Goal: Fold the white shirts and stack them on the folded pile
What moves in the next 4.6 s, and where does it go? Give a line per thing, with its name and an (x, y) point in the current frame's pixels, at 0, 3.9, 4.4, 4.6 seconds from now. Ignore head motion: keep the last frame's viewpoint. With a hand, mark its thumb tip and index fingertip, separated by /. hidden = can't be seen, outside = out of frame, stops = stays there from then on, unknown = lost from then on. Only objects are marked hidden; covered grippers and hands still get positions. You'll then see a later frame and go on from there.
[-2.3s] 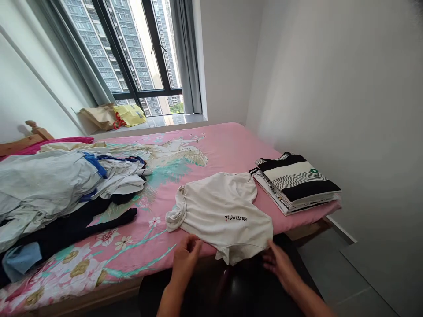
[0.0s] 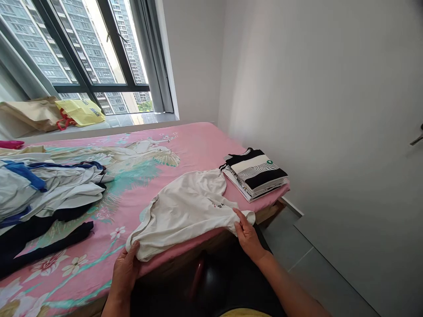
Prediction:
white printed T-shirt: (188, 211) (196, 221) (175, 214) (181, 210)
right hand: (236, 224)/(234, 209) (235, 94)/(241, 99) (201, 203)/(196, 207) (225, 216)/(218, 219)

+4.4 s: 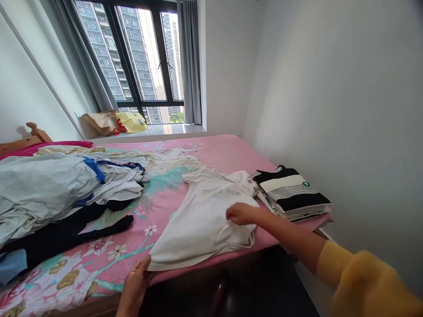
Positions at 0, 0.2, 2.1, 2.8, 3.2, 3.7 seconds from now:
white printed T-shirt: (205, 220) (210, 217) hidden hidden (227, 204) (204, 179)
right hand: (233, 214)/(227, 218) (255, 234)/(248, 235) unknown

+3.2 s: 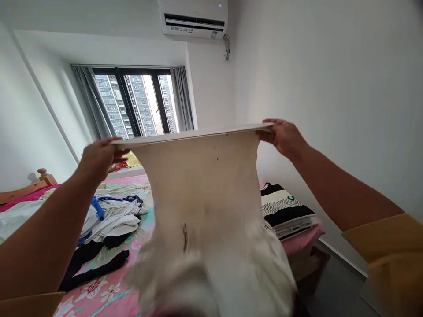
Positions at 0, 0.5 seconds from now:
white printed T-shirt: (206, 220) (193, 203)
left hand: (110, 146)/(119, 148) (140, 215)/(142, 212)
right hand: (269, 125)/(262, 123) (255, 212)/(252, 212)

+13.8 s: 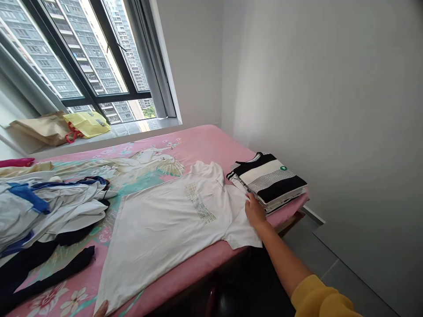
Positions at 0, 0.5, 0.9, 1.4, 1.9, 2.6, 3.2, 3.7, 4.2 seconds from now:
right hand: (248, 201)/(247, 196) (243, 201)/(244, 198) (242, 196)/(236, 189) (250, 196)/(248, 196) (201, 216)/(196, 209) (209, 201)/(209, 196) (198, 193)/(196, 190) (190, 195)/(190, 189) (189, 184)/(190, 176)

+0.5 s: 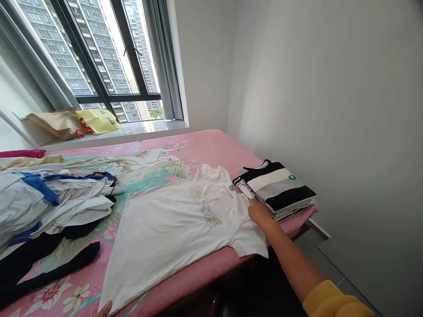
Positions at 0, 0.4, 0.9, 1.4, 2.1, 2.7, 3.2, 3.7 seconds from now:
right hand: (250, 206)/(250, 203) (249, 201)/(243, 193) (258, 202)/(255, 202) (207, 219)/(202, 212) (215, 205)/(215, 200) (204, 195)/(202, 192) (196, 197)/(196, 191) (194, 186)/(196, 178)

